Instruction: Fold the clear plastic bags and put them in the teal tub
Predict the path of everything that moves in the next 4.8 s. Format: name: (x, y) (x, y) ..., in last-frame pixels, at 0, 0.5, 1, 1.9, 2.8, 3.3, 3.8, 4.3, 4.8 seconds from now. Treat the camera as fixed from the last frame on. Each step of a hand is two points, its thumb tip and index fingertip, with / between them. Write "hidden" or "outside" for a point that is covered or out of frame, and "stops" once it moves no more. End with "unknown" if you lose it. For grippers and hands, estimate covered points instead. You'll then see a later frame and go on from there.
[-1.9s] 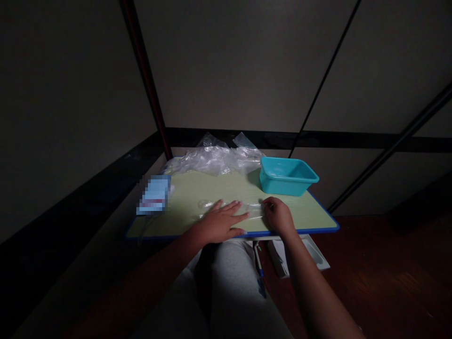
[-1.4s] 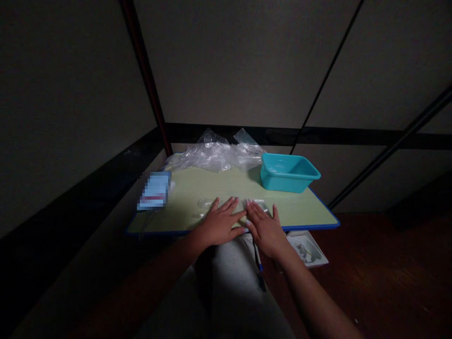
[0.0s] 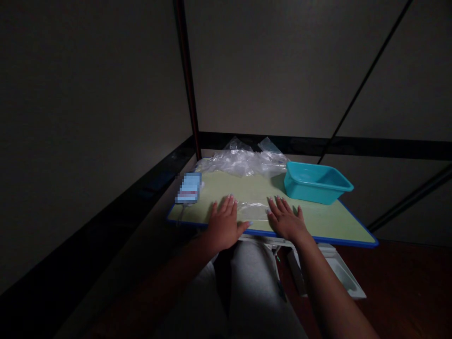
clear plastic bag: (251, 210) (251, 208) (256, 210) (250, 206) (253, 210) (263, 211) stops
left hand: (250, 223)/(238, 202) (286, 218)/(275, 201) (254, 216)/(245, 200) (283, 219)/(275, 201) (245, 212)/(233, 195) (257, 219)/(259, 215) (254, 218)/(256, 216) (254, 218)/(257, 216) (257, 225)/(263, 216)
right hand: (270, 211)/(270, 198) (273, 216)/(270, 200) (271, 211)/(271, 198) (272, 215)/(270, 200) (270, 211)/(270, 199) (295, 206)/(295, 205) (280, 205)/(286, 207) (283, 214)/(289, 217) (287, 205)/(296, 213)

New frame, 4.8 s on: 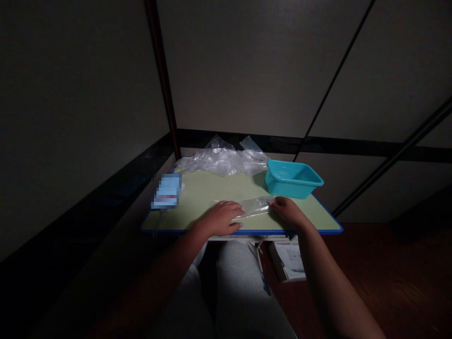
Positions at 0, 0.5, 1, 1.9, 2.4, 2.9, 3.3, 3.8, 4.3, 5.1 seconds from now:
clear plastic bag: (247, 208) (251, 204) (252, 203) (250, 202) (251, 201) (250, 200) (241, 197) (230, 203) (225, 210) (227, 208)
left hand: (241, 226)/(247, 215) (251, 236)/(255, 213) (252, 236)/(255, 213) (252, 235)/(253, 217) (251, 232)/(252, 216) (247, 233)/(251, 216) (246, 231)/(248, 216) (225, 234)/(230, 224) (223, 232)/(226, 224) (226, 231)/(230, 213)
right hand: (269, 203)/(277, 210) (266, 185)/(270, 191) (259, 195)/(262, 187) (253, 195)/(250, 193) unknown

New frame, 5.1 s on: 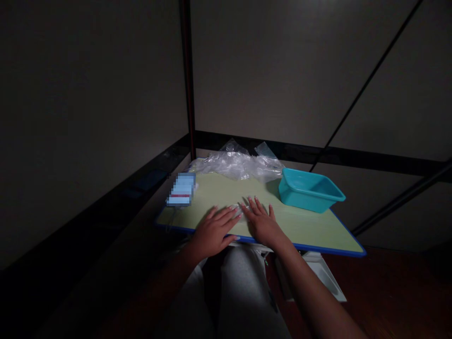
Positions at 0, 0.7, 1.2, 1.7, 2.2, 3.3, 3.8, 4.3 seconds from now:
left hand: (236, 236)/(241, 218) (233, 229)/(233, 215) (232, 230)/(231, 220) (233, 230)/(231, 219) (233, 228)/(230, 216) (234, 220)/(240, 215) (241, 228)/(243, 220) (241, 230)/(242, 221)
right hand: (254, 223)/(242, 204) (254, 222)/(240, 211) (252, 223)/(239, 208) (249, 223)/(238, 208) (247, 222)/(238, 209) (248, 231)/(242, 215) (249, 244)/(243, 222) (243, 224)/(243, 207)

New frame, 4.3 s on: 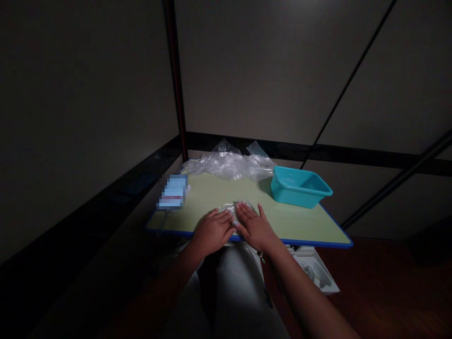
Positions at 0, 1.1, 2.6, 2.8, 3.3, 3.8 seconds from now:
left hand: (235, 229)/(236, 220) (244, 224)/(245, 209) (260, 213)/(250, 202) (253, 213)/(245, 203) (236, 213)/(226, 199) (259, 217)/(253, 204)
right hand: (236, 223)/(236, 206) (242, 222)/(244, 205) (244, 223)/(245, 203) (242, 222)/(246, 203) (241, 218)/(248, 202) (246, 222)/(244, 204)

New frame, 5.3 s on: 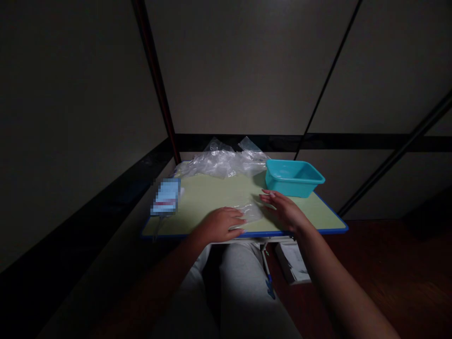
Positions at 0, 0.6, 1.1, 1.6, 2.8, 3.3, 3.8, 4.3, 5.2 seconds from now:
clear plastic bag: (246, 213) (247, 212) (248, 210) (245, 211) (234, 213) (228, 214) (229, 214) (229, 216) (238, 214)
left hand: (243, 232)/(247, 223) (242, 232)/(247, 223) (242, 233)/(247, 223) (241, 233)/(246, 225) (231, 235)/(237, 224) (227, 230)/(229, 220) (229, 233)/(232, 218) (227, 231)/(235, 223) (238, 230)/(244, 211)
right hand: (267, 198)/(260, 192) (276, 198)/(267, 201) (257, 204)/(261, 211) (246, 219)/(244, 211) (246, 216)/(238, 200) (239, 219)/(231, 203) (236, 219)/(230, 205) (244, 223)/(229, 206) (245, 238)/(240, 217)

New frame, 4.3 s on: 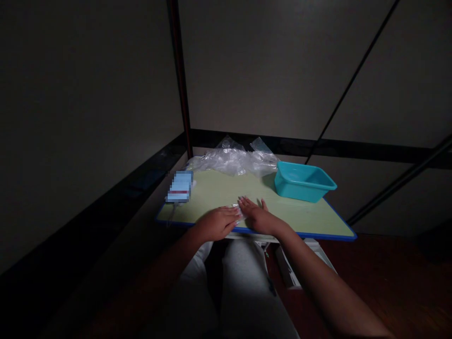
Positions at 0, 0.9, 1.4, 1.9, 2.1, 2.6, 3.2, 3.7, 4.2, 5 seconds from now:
clear plastic bag: (239, 211) (248, 210) (243, 212) (242, 212) (239, 211) (240, 213) (244, 211) (239, 209) (239, 208) (260, 202)
left hand: (236, 225)/(244, 218) (246, 225)/(254, 208) (242, 208)/(247, 197) (246, 219)/(246, 201) (246, 223)/(245, 201) (245, 223)/(245, 200) (238, 208)/(243, 196) (240, 218)/(243, 200) (237, 216)/(241, 200) (249, 196)/(249, 185)
right hand: (252, 220)/(239, 202) (252, 234)/(249, 214) (251, 234)/(249, 214) (251, 232)/(248, 212) (245, 229)/(244, 207) (247, 233)/(242, 215) (249, 230)/(244, 215) (244, 206)/(250, 206) (244, 203)/(249, 206) (268, 194)/(268, 196)

